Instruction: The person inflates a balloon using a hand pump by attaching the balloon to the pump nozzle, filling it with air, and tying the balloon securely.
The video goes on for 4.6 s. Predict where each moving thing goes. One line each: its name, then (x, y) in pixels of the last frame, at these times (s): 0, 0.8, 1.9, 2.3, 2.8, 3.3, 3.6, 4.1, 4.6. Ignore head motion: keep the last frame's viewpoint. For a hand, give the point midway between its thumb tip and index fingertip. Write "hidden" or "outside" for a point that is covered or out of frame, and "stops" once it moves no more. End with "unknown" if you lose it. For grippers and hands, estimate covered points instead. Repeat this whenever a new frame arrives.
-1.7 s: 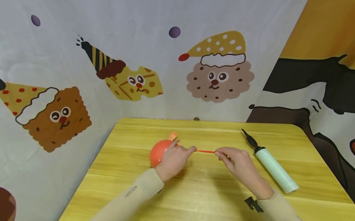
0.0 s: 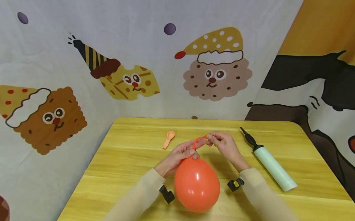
inflated red-orange balloon: (197, 184) (187, 167) (181, 157) (192, 169) (191, 182) (192, 184) (192, 185) (195, 186) (200, 180)
left hand: (201, 145) (201, 144) (200, 148) (200, 148) (196, 152) (196, 151) (196, 152) (203, 155) (204, 148)
right hand: (208, 137) (201, 154) (202, 155) (206, 143) (196, 151) (197, 152) (198, 153) (208, 156) (209, 146)

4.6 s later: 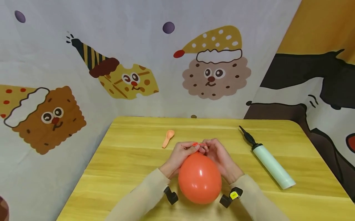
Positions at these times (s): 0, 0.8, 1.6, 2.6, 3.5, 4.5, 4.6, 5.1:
inflated red-orange balloon: (200, 179) (201, 180) (199, 179) (188, 184) (195, 178) (220, 134) (206, 133) (204, 155)
left hand: (204, 147) (203, 149) (200, 147) (199, 150) (201, 148) (186, 141) (189, 140) (211, 152)
right hand: (208, 145) (208, 151) (208, 149) (206, 154) (207, 151) (232, 143) (230, 144) (217, 152)

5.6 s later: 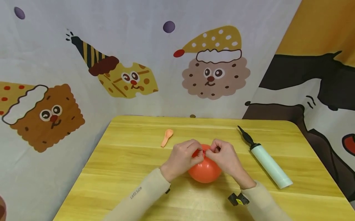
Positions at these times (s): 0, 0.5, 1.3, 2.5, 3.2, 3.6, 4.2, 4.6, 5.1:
inflated red-orange balloon: (205, 165) (197, 169) (197, 160) (187, 145) (137, 130) (135, 133) (140, 117) stops
left hand: (201, 152) (198, 153) (189, 146) (178, 142) (132, 127) (128, 128) (153, 136) (167, 138) (165, 145)
right hand: (211, 154) (204, 155) (212, 151) (200, 147) (215, 148) (215, 148) (218, 148) (232, 155) (250, 158)

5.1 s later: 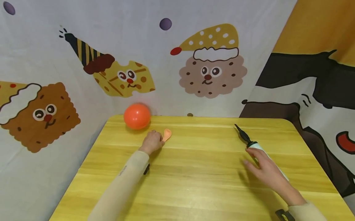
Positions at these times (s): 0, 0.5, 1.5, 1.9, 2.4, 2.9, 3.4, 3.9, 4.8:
small peach balloon: (166, 135) (165, 137) (175, 139) (177, 138) (178, 136) (179, 135) (179, 134) (179, 133) (178, 131)
mint green hand pump: (261, 154) (261, 156) (262, 157) (252, 155) (224, 166) (216, 164) (212, 164) (211, 164) (207, 165)
left hand: (162, 144) (168, 135) (176, 135) (177, 134) (179, 131) (181, 131) stops
right hand: (246, 156) (255, 157) (264, 161) (253, 157) (227, 169) (220, 168) (214, 167) (213, 167) (208, 165)

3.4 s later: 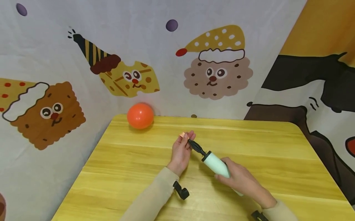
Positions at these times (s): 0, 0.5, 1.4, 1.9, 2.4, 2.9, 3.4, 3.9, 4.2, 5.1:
small peach balloon: (183, 135) (183, 134) (182, 132) (180, 132) (177, 129) (175, 129) (173, 129) (169, 132) (168, 130) (167, 135)
mint green hand pump: (217, 166) (215, 165) (211, 167) (210, 169) (208, 167) (208, 168) (207, 167) (202, 164) (203, 163) (202, 169)
left hand: (188, 133) (186, 132) (187, 134) (187, 134) (183, 130) (181, 129) (180, 131) (174, 130) (175, 130) (176, 136)
right hand: (218, 169) (217, 169) (212, 167) (209, 168) (207, 167) (206, 168) (205, 168) (205, 167) (205, 167) (203, 171)

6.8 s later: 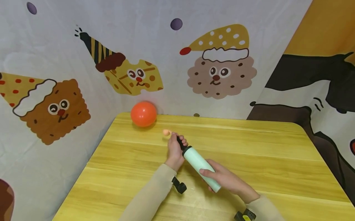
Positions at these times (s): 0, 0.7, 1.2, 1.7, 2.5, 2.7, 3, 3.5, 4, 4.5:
small peach balloon: (167, 133) (170, 130) (171, 130) (170, 128) (170, 130) (169, 132) (157, 122) (165, 120) (165, 123) (153, 114)
left hand: (177, 133) (178, 130) (179, 132) (177, 128) (176, 131) (175, 133) (169, 129) (176, 128) (175, 131) (165, 123)

